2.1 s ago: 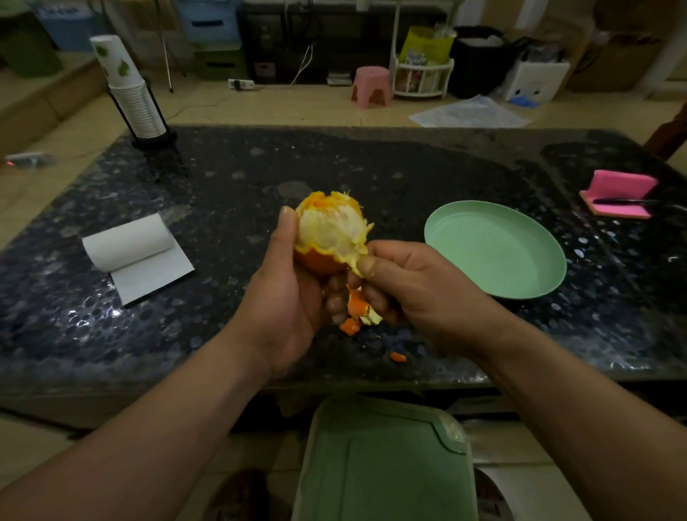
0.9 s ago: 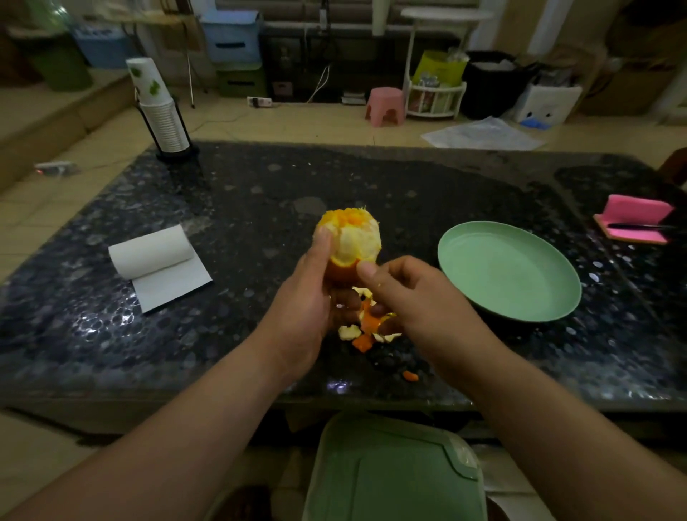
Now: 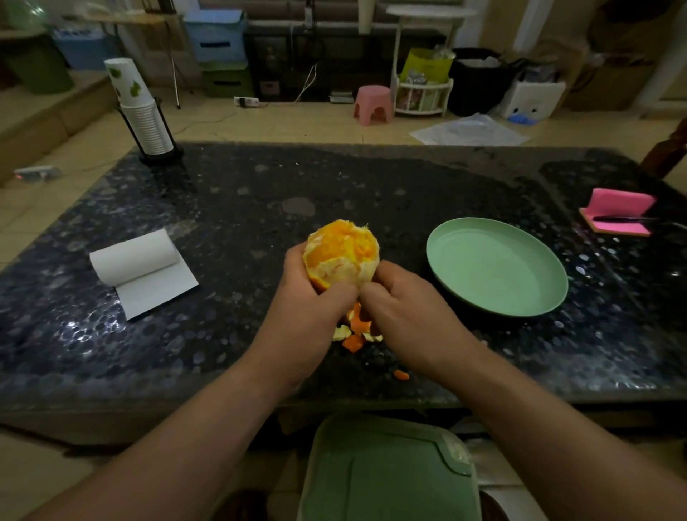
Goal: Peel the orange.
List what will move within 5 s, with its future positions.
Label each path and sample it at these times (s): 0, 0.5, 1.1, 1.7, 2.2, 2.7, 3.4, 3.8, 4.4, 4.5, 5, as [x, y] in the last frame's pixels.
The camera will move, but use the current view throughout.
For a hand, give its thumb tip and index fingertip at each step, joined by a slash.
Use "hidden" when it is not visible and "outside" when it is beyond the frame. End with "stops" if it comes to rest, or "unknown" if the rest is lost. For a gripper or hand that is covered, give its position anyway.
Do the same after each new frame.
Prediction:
partly peeled orange: [341, 256] [347, 262] [338, 248] [364, 260] [363, 264] [351, 266] [331, 260] [337, 261] [334, 258] [336, 258] [350, 264]
left hand: [354, 293]/[336, 248] [355, 300]/[341, 249] [351, 287]/[339, 248] [381, 287]/[335, 224] [370, 281]/[350, 244] [358, 280]/[355, 274] [329, 267]/[351, 265] [339, 278]/[341, 263] [325, 261]/[355, 268] [325, 263]/[354, 268] [338, 273]/[369, 275]
right hand: [358, 283]/[352, 298] [365, 297]/[354, 321] [362, 280]/[344, 305] [378, 289]/[355, 298] [380, 299]/[370, 302] [384, 300]/[377, 302] [365, 265]/[354, 293] [362, 286]/[359, 300] [359, 282]/[356, 306] [361, 274]/[360, 305] [380, 282]/[374, 308]

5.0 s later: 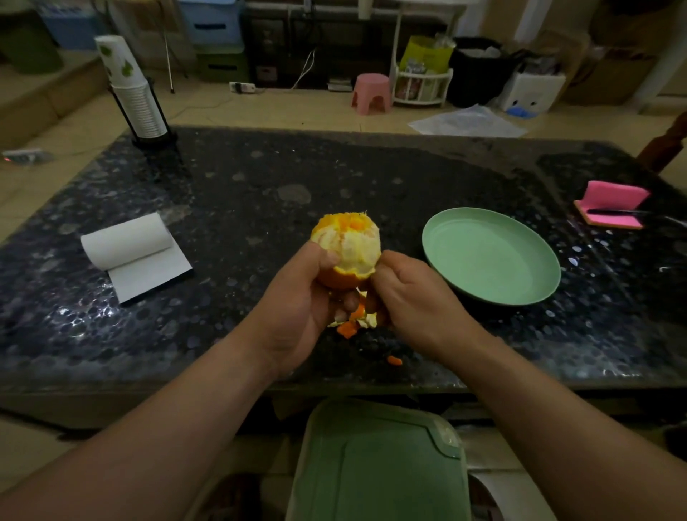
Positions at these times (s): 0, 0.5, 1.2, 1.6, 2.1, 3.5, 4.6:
partly peeled orange: [346, 249] [338, 250] [366, 267] [361, 275] [362, 283] [386, 261] [388, 278]
left hand: [334, 257]/[364, 260] [324, 247]/[344, 256] [350, 284]/[352, 255] [346, 285]/[351, 255] [348, 286]/[354, 265] [356, 272]/[358, 264] [348, 271]/[364, 279]
right hand: [376, 268]/[369, 294] [348, 272]/[354, 246] [340, 300]/[353, 230] [338, 308]/[343, 247] [341, 315]/[342, 251] [361, 307]/[373, 252] [377, 333]/[376, 264]

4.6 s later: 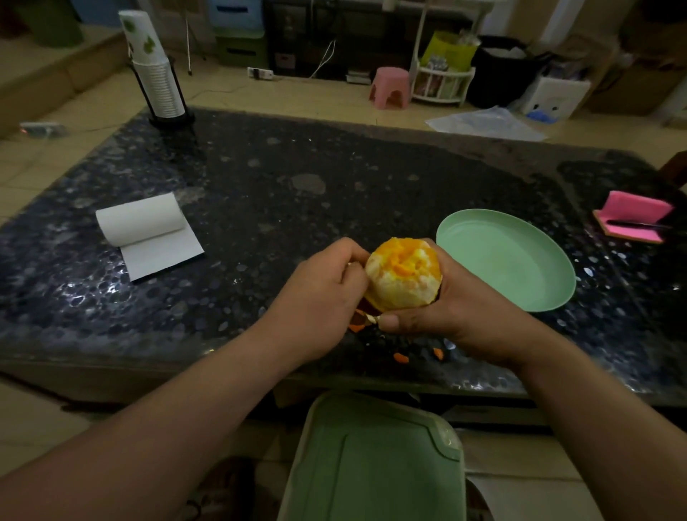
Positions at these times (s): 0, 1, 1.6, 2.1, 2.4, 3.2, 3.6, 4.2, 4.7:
partly peeled orange: [403, 274] [414, 288] [404, 300] [413, 314] [413, 329] [407, 321] [403, 319] [411, 302] [395, 268]
left hand: [362, 264]/[379, 273] [394, 291]/[386, 269] [375, 289]/[393, 270] [380, 290]/[401, 267] [380, 308]/[390, 308] [374, 286]/[383, 291] [372, 273]/[381, 276] [334, 264]/[343, 259] [378, 244]/[369, 257]
right hand: [388, 328]/[390, 259] [412, 244]/[389, 253] [395, 272]/[384, 266] [396, 263]/[370, 291] [391, 282]/[365, 303] [403, 272]/[371, 299] [397, 267]/[365, 291] [419, 270]/[377, 266] [403, 237]/[387, 235]

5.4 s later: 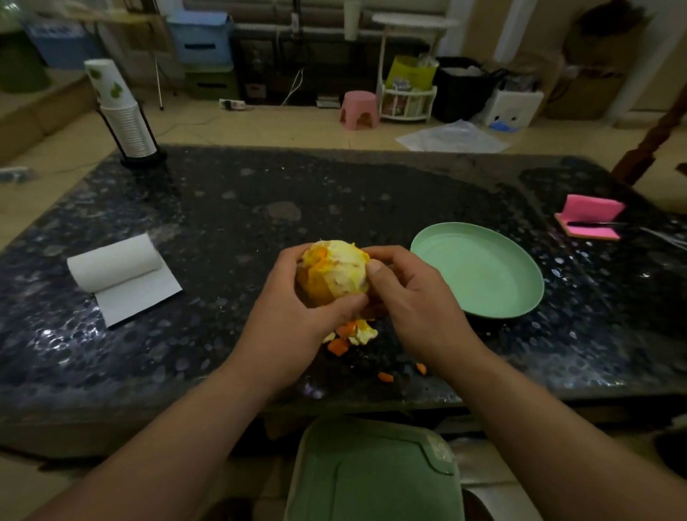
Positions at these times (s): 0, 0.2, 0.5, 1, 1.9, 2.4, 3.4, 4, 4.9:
partly peeled orange: [334, 273] [324, 280] [332, 284] [334, 277] [332, 272] [338, 274] [317, 266] [329, 276] [336, 281]
left hand: [361, 297]/[325, 244] [354, 300]/[321, 245] [362, 318]/[323, 252] [367, 309]/[335, 258] [344, 295]/[330, 265] [345, 303]/[333, 268] [317, 289]/[332, 275] [334, 297]/[330, 273] [334, 299]/[341, 286]
right hand: [373, 261]/[359, 254] [356, 282]/[350, 265] [360, 294]/[352, 281] [363, 295]/[340, 291] [355, 298]/[334, 310] [355, 301]/[335, 309] [352, 276]/[338, 289] [358, 298]/[336, 300] [360, 301]/[348, 308]

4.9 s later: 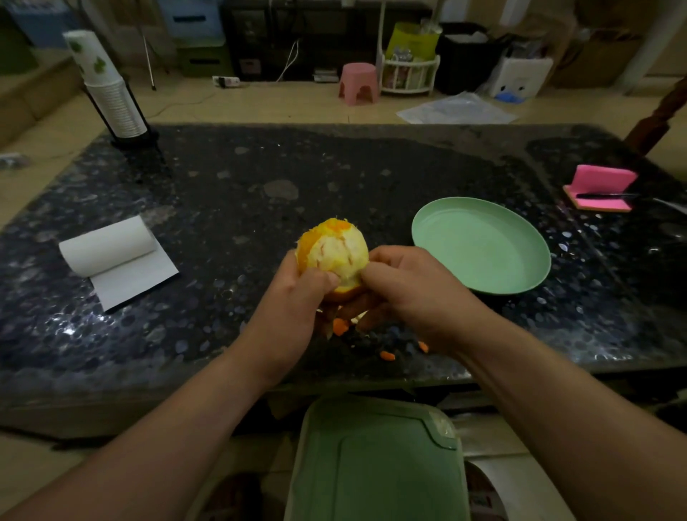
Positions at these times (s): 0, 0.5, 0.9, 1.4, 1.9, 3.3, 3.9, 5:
partly peeled orange: [333, 258] [326, 252] [332, 255] [327, 246] [322, 243] [330, 251] [333, 254] [324, 254]
left hand: [331, 276]/[339, 264] [324, 271]/[328, 251] [324, 276]/[330, 256] [322, 264]/[337, 252] [318, 264]/[321, 233] [313, 275]/[334, 251] [317, 273]/[335, 254] [361, 251]/[325, 233]
right hand: [358, 278]/[346, 286] [352, 274]/[332, 274] [349, 281]/[334, 276] [352, 272]/[339, 272] [357, 262]/[336, 262] [363, 269]/[351, 275] [359, 275]/[345, 276] [359, 253]/[361, 254]

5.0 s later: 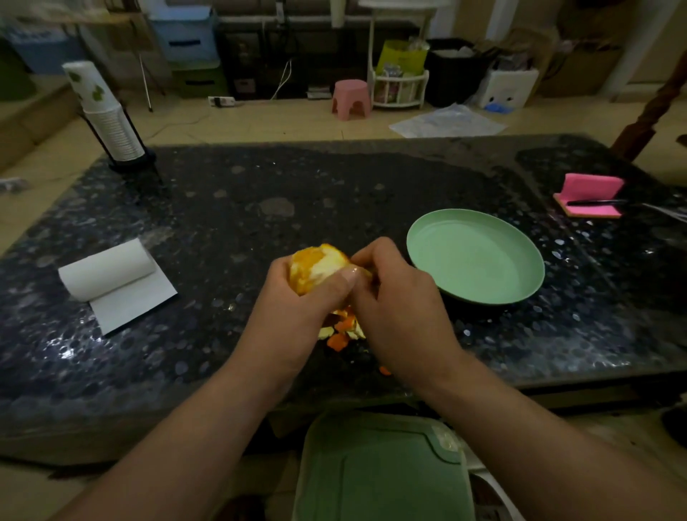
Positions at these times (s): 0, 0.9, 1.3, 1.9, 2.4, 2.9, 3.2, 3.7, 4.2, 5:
partly peeled orange: [320, 273] [308, 281] [309, 288] [305, 295] [310, 307] [309, 306] [308, 304] [309, 308] [315, 306] [310, 302]
left hand: [356, 269]/[320, 251] [338, 277]/[314, 267] [335, 286]/[316, 275] [322, 279]/[315, 275] [330, 280]/[330, 293] [331, 283]/[331, 291] [343, 294]/[325, 287] [346, 311]/[323, 295] [343, 308]/[329, 288] [343, 316]/[325, 285]
right hand: [355, 270]/[356, 271] [342, 279]/[333, 266] [343, 281]/[331, 274] [340, 293]/[324, 262] [340, 304]/[353, 298] [337, 305]/[343, 289] [342, 297]/[338, 281] [341, 305]/[333, 290] [343, 302]/[346, 293] [342, 303]/[346, 288]

